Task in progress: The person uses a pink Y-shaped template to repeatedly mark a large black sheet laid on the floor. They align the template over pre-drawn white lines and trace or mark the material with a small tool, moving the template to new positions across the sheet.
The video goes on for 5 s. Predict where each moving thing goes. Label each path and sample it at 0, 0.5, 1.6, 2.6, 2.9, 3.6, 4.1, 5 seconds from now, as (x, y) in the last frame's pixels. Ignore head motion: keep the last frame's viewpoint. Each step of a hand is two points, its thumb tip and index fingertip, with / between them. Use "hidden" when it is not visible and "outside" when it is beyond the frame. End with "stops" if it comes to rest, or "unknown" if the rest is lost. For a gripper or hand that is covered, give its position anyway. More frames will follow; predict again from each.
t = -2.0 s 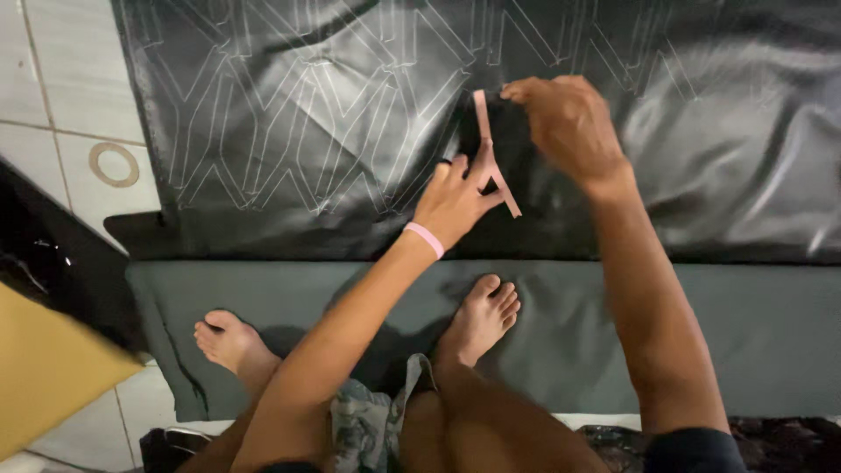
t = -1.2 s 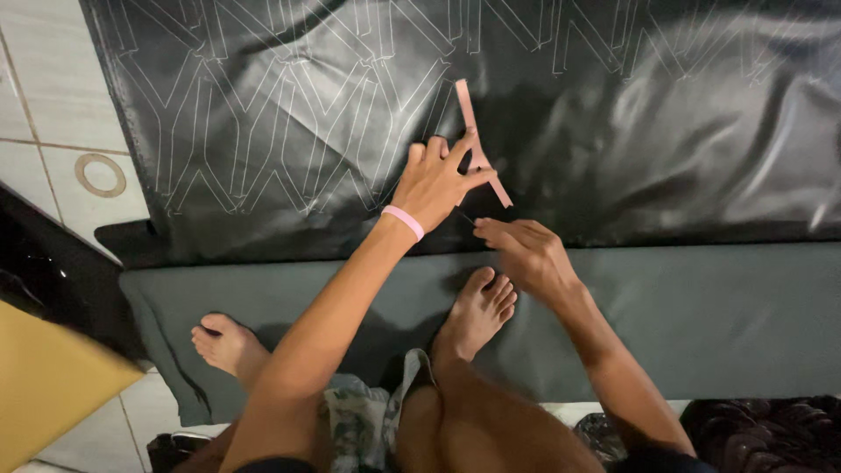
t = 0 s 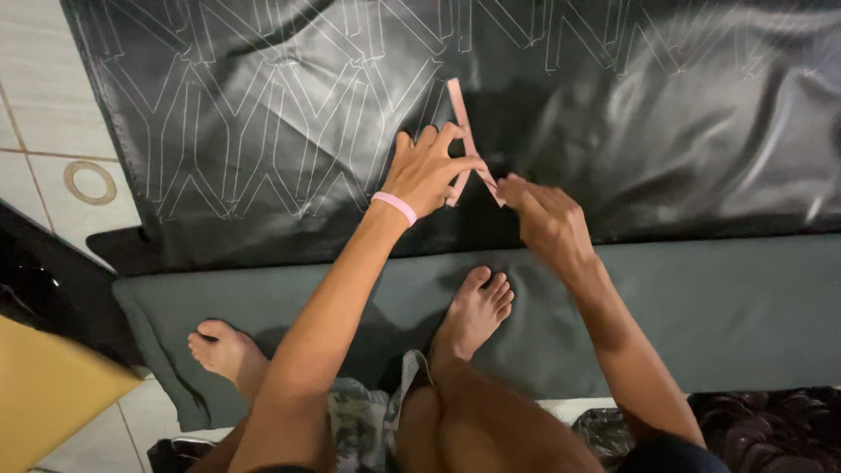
pink Y-shaped template: (470, 150) (469, 150) (491, 144) (483, 131) (484, 131) (482, 129) (480, 132) (461, 134)
thin marking tool: (487, 209) (511, 208) (606, 161) (599, 125) (600, 124) (596, 123) (596, 125) hidden
left hand: (452, 194)/(481, 168) (453, 187)/(474, 170) (485, 186)/(463, 134) (494, 177)/(466, 110) (493, 176)/(464, 110) (494, 182)/(464, 108) (492, 186)/(461, 111) (487, 179)/(501, 145)
right hand: (521, 196)/(507, 192) (535, 219)/(526, 215) (510, 187)/(533, 115) (501, 175)/(511, 93) (498, 176)/(512, 90) (496, 176)/(509, 90) (495, 178)/(508, 91) (491, 198)/(461, 200)

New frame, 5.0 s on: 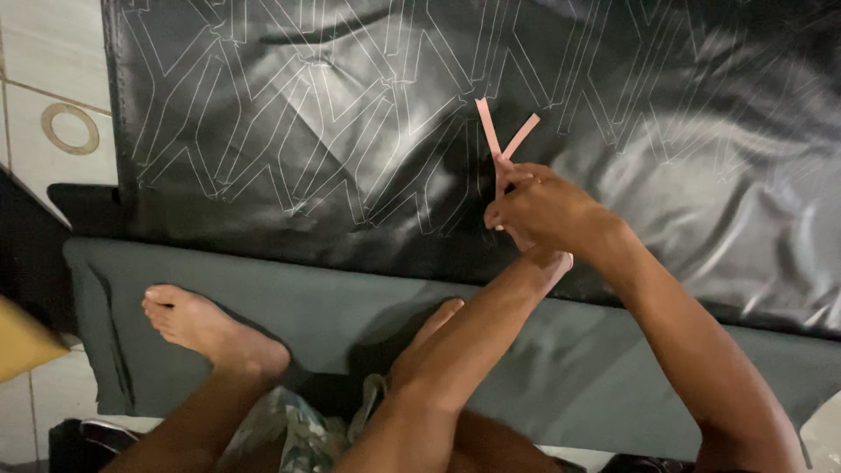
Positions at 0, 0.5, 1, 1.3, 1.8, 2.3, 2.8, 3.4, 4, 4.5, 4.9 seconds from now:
pink Y-shaped template: (501, 162) (513, 160) (526, 164) (532, 167) (528, 173) (533, 170) (532, 172) (575, 194) (565, 201) (580, 230) (569, 267)
thin marking tool: hidden hidden (528, 102) (550, 111) (588, 125) (566, 191) (547, 248) (610, 323) (674, 359) hidden hidden
left hand: (517, 210)/(536, 181) (506, 211)/(534, 172) (528, 200)/(533, 179) (528, 221)/(535, 169) (520, 227)/(552, 145) (526, 233)/(555, 146) (525, 234)/(551, 150) (566, 248)/(591, 174) (578, 221)/(567, 170) (592, 226)/(569, 209) (546, 308)/(555, 277)
right hand: (526, 229)/(495, 225) (532, 160)/(520, 143) (567, 110)/(546, 101) (572, 178)/(552, 162) (615, 145)/(599, 130) (561, 230)/(549, 208) (575, 270)/(563, 262) (625, 358)/(619, 332) (698, 380)/(688, 367) (634, 297)/(648, 282) (560, 315)/(580, 263)

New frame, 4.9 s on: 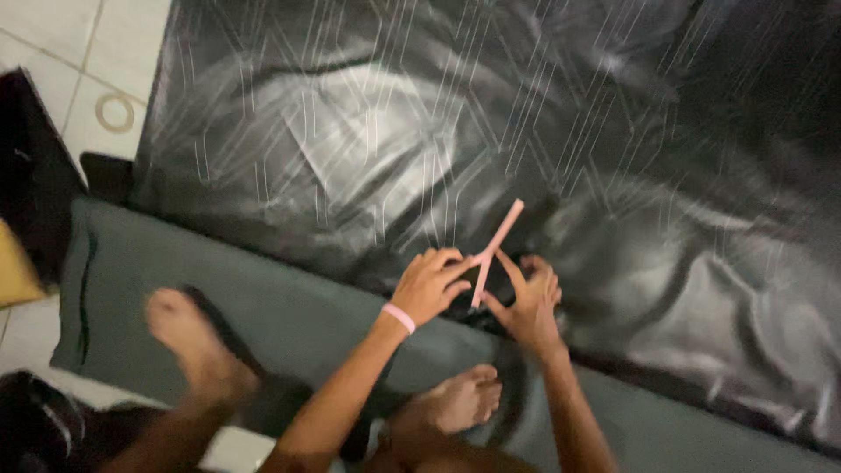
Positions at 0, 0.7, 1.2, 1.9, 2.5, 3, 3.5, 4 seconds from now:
pink Y-shaped template: (489, 252) (459, 210) (458, 204) (458, 202) (456, 199) (467, 183) (492, 189) (482, 171)
left hand: (464, 282)/(472, 256) (432, 222)/(444, 186) (429, 237)/(450, 182) (428, 234)/(448, 172) (431, 224)/(454, 175) (463, 209)/(449, 203) (468, 218)/(462, 163) (473, 220)/(464, 152)
right hand: (480, 296)/(500, 252) (482, 268)/(486, 244) (476, 254)/(478, 238) (476, 254)/(478, 235) (473, 253)/(476, 234) (501, 245)/(512, 221) (482, 227)/(510, 184) (479, 213)/(502, 170)

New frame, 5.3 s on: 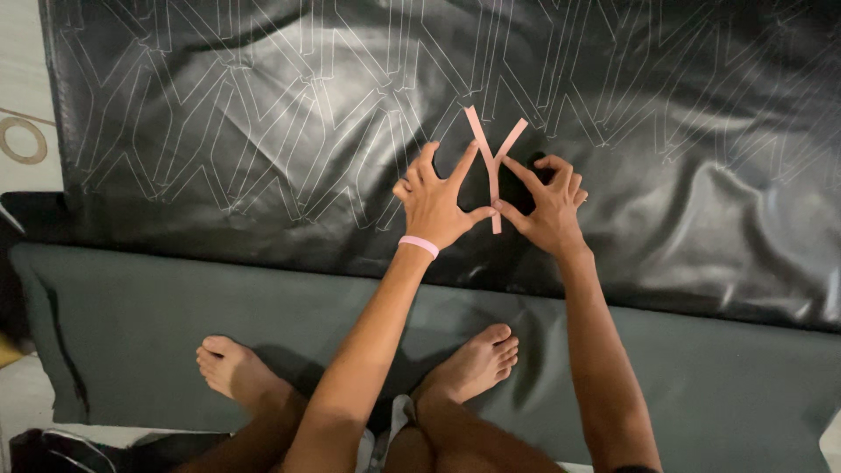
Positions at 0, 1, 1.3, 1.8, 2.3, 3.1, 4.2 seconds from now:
pink Y-shaped template: (493, 166) (492, 165) (490, 164) (490, 163) (490, 161) (479, 162) (472, 177)
left hand: (493, 213)/(475, 147) (492, 217)/(475, 145) (491, 217)/(476, 146) (492, 215)/(476, 145) (492, 215)/(475, 146) (489, 214)/(493, 154) (483, 217)/(492, 172)
right hand: (494, 208)/(509, 165) (492, 205)/(507, 163) (491, 205)/(506, 163) (491, 205)/(508, 161) (491, 205)/(506, 161) (510, 184)/(526, 143) (478, 155)/(456, 145)

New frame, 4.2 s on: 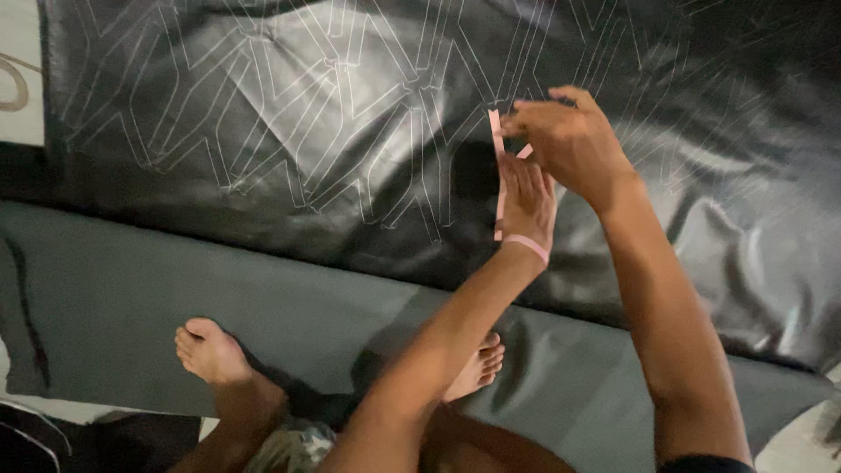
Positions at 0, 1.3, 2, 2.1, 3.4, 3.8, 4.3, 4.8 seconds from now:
pink Y-shaped template: (506, 167) (509, 172) (512, 161) (514, 159) (489, 203) (487, 188) stops
thin marking tool: hidden (563, 132) (518, 239) (516, 233) hidden hidden hidden hidden
left hand: (512, 208)/(528, 163) (504, 195)/(531, 150) (501, 227)/(532, 144) (501, 225)/(534, 144) (457, 211)/(463, 170) (462, 219)/(480, 168) stops
right hand: (526, 142)/(506, 129) (588, 148)/(572, 136) (549, 263)/(533, 246) (545, 255)/(534, 246) (508, 259)/(517, 236) (506, 241)/(514, 226) (506, 243)/(510, 233) (507, 242)/(511, 233)

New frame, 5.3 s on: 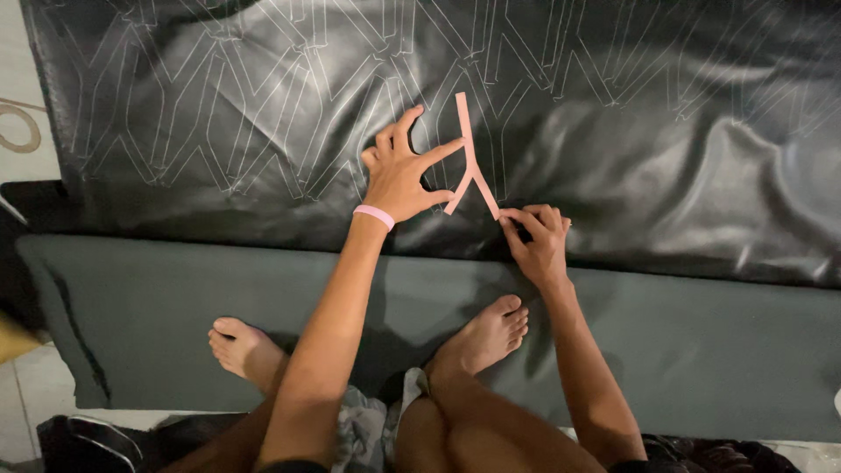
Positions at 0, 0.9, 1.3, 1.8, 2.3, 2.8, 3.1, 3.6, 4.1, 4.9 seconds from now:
left hand: (450, 207)/(463, 149) (448, 209)/(460, 151) (447, 212)/(460, 150) (444, 188)/(458, 152) (445, 219)/(460, 149) (452, 214)/(475, 185) (453, 201)/(475, 169) (443, 213)/(459, 180) (448, 218)/(460, 191) (471, 209)/(486, 203)
right hand: (503, 221)/(505, 213) (503, 219)/(504, 212) (502, 219)/(503, 214) (501, 220)/(501, 214) (502, 220)/(502, 213) (470, 213)/(466, 192) (458, 221)/(447, 213) (473, 210)/(447, 206) (467, 222)/(445, 213) (490, 113)/(478, 107)

